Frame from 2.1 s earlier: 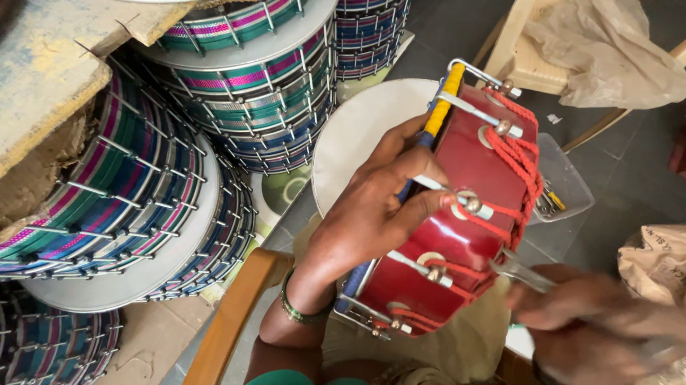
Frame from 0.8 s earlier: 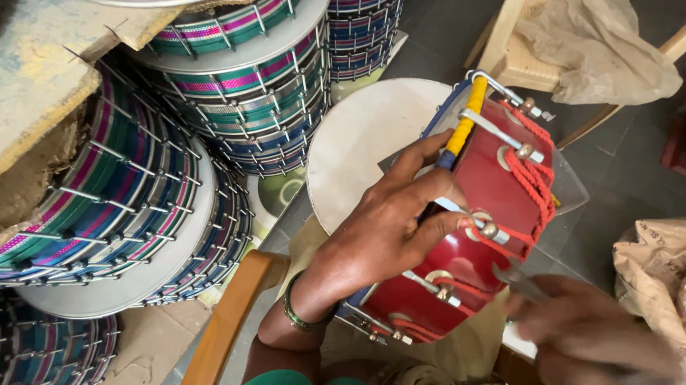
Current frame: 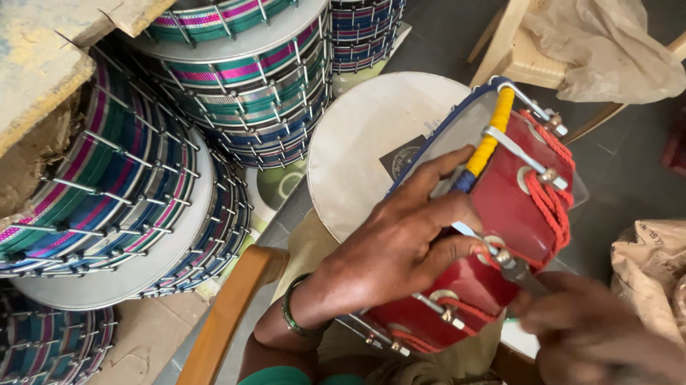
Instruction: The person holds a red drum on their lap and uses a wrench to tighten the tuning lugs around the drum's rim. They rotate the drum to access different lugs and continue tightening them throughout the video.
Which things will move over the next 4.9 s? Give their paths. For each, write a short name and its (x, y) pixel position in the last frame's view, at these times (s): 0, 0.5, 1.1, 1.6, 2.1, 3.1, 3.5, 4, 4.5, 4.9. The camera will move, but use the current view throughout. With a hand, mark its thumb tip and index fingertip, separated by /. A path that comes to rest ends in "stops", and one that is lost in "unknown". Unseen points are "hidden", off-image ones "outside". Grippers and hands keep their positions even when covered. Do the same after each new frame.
red drum with orange ropes: (482, 219) (466, 225) (476, 224) (450, 228) (442, 232) (391, 215) (377, 220) (400, 273) (459, 254) (465, 202)
steel wrench: (557, 303) (608, 287) (582, 287) (598, 314) (588, 271) (517, 201) hidden hidden hidden hidden
left hand: (480, 251)/(473, 235) (454, 249)/(456, 233) (469, 260)/(466, 240) (439, 233)/(437, 218) (427, 184)/(416, 119) (372, 132)/(370, 124) (339, 132)/(328, 126) (382, 214)/(364, 189) (410, 276)/(411, 262) (439, 217)/(441, 205)
right hand: (551, 347)/(555, 328) (685, 322)/(647, 306) (630, 304)/(606, 283) (667, 363)/(633, 330) (623, 287)/(587, 266) (516, 186)/(506, 187) (440, 223)/(431, 223) (407, 225)/(396, 220) (453, 192)/(446, 188) (483, 157)/(482, 155)

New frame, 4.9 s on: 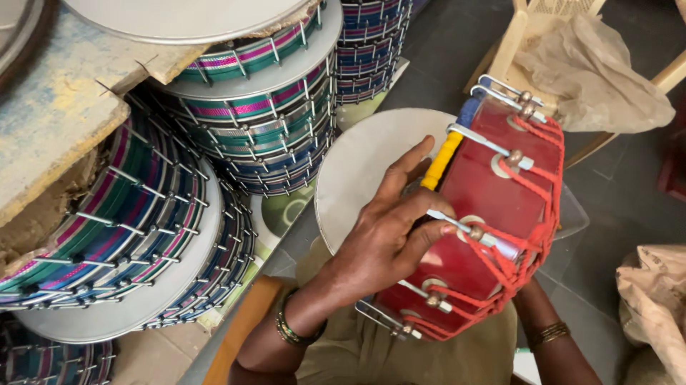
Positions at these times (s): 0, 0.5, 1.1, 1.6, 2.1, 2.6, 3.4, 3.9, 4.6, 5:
red drum with orange ropes: (472, 214) (478, 197) (486, 200) (488, 203) (479, 205) (479, 207) (483, 215) (479, 209) (472, 234) (480, 243)
steel wrench: hidden (638, 192) (598, 282) (580, 275) (631, 332) (578, 297) (584, 264) (575, 254) (514, 325) (614, 323)
left hand: (447, 228)/(449, 217) (463, 232)/(462, 218) (467, 260)/(462, 248) (471, 275)/(467, 265) (467, 266)/(465, 253) (465, 273)/(465, 261) (466, 269)/(470, 252) (472, 276)/(468, 261) (459, 250)/(454, 218) (472, 226)/(490, 196)
right hand: (481, 177)/(480, 175) (668, 200)/(655, 198) (666, 291)/(631, 303) (609, 279)/(590, 284) (620, 312)/(583, 317) (596, 303)/(580, 311) (633, 247)/(584, 274) (606, 224)/(569, 249) (495, 346)/(492, 329) (664, 342)/(618, 336)

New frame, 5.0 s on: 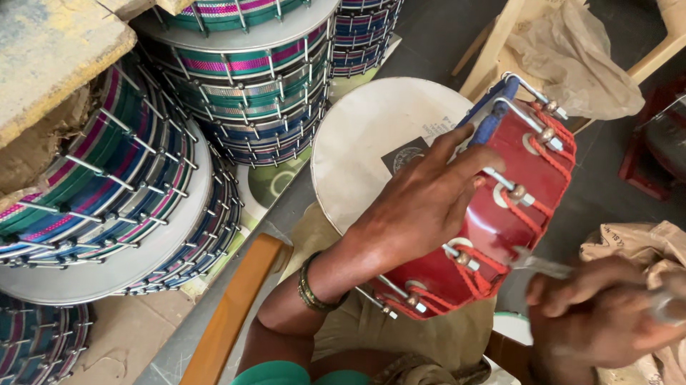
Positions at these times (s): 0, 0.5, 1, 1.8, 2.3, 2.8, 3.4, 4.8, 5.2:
red drum with orange ropes: (482, 203) (475, 205) (470, 196) (469, 198) (468, 194) (469, 198) (462, 193) (446, 213) (456, 202)
steel wrench: (595, 284) (579, 208) (501, 261) (576, 192) (578, 264) (577, 198) (606, 233) (588, 213) hidden
left hand: (475, 188)/(497, 157) (454, 202)/(480, 176) (450, 189)/(475, 162) (449, 201)/(480, 171) (450, 196)/(478, 167) (448, 201)/(476, 175) (449, 188)/(472, 161) (421, 175)/(436, 156) (415, 181)/(433, 147)
right hand: (639, 300)/(597, 296) (648, 191)/(595, 227) (500, 276)/(498, 278) (633, 161)/(578, 188) (608, 267)/(566, 275) (647, 172)/(576, 218) (637, 243)/(573, 259) (601, 182)/(598, 194) (451, 203)/(460, 207)

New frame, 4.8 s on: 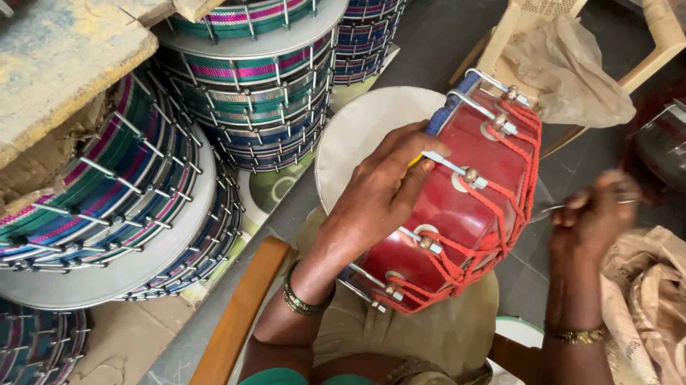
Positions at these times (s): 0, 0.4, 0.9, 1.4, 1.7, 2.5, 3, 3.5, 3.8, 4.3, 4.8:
red drum with orange ropes: (452, 198) (462, 185) (464, 185) (466, 194) (490, 178) (497, 165) (502, 202) (496, 184) (494, 167) (488, 167) (481, 171)
steel wrench: (584, 205) hidden hidden hidden hidden hidden hidden hidden (596, 252) (551, 222) (586, 255)
left hand: (429, 163)/(443, 145) (424, 167)/(440, 135) (401, 163)/(395, 123) (403, 197)/(396, 159) (397, 202)/(404, 164) (420, 210)/(418, 152) (483, 194)/(504, 170) (500, 154)/(483, 152) (501, 151)/(483, 148) (505, 151)/(482, 145) (498, 144)/(478, 144)
right hand: (595, 174)/(593, 187) (452, 202)/(461, 206) (436, 215)/(445, 216) (437, 213)/(446, 212) (467, 215)/(476, 213) (470, 213)/(479, 208) (460, 197)/(470, 188) (648, 215)/(645, 213) (661, 257)/(610, 259) (569, 210)/(585, 199) (614, 265)/(565, 262)

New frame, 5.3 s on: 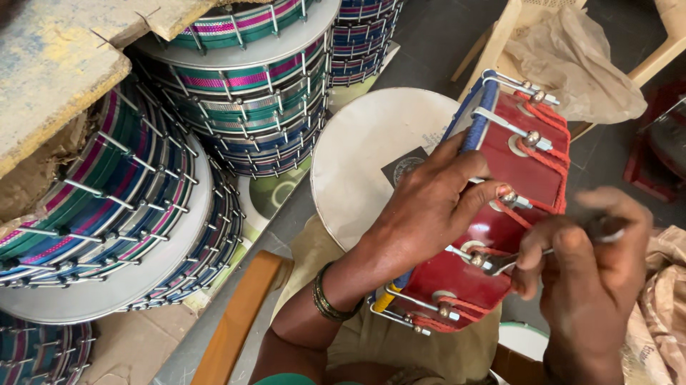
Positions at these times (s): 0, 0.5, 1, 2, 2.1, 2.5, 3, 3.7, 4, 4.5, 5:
red drum with orange ropes: (482, 209) (475, 208) (479, 217) (474, 224) (477, 226) (472, 226) (476, 226) (471, 209) (467, 209) (469, 215) (470, 217)
steel wrench: (555, 249) (585, 316) (575, 217) (590, 227) (592, 228) (581, 261) (550, 268) (596, 167) (583, 142) (596, 160) (608, 176)
left hand: (502, 188)/(479, 177) (490, 188)/(470, 187) (489, 214)/(475, 205) (487, 224)/(479, 213) (489, 226)/(477, 217) (481, 219)/(473, 205) (495, 190)/(519, 131) (483, 196)/(495, 142) (478, 203)/(486, 136) (474, 201)/(484, 131) (464, 208)/(484, 137)
right hand: (573, 229)/(589, 203) (640, 375)/(585, 351) (606, 190)/(617, 170) (681, 285)/(615, 289) (676, 224)/(622, 240) (605, 273)/(631, 257) (577, 270)/(589, 249) (663, 141)/(636, 135) (611, 97)/(606, 92) (682, 195)/(612, 216) (672, 146)/(618, 184)

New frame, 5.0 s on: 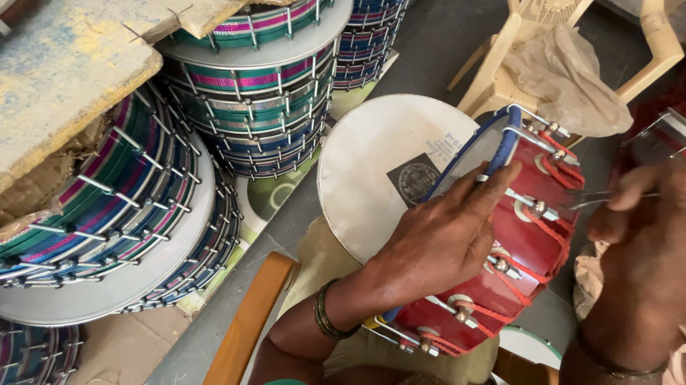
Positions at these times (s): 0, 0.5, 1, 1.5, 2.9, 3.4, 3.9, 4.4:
red drum with orange ropes: (491, 233) (496, 234) (505, 248) (502, 249) (518, 258) (482, 247) (470, 252) (428, 231)
steel wrench: (622, 197) (647, 248) (638, 164) (633, 171) (532, 292) (567, 291) hidden hidden
left hand: (485, 224)/(507, 156) (483, 222)/(508, 150) (485, 253)/(516, 185) (487, 261)/(517, 194) (454, 242)/(464, 186) (428, 239)/(426, 180) (413, 234)/(412, 178) (361, 196)/(356, 150)
right hand: outside/(631, 205) (666, 264)/(643, 283) outside/(661, 144) outside/(669, 150) (535, 285)/(531, 280) (575, 277)/(573, 271) (492, 238)/(487, 241) (459, 242)/(452, 238)

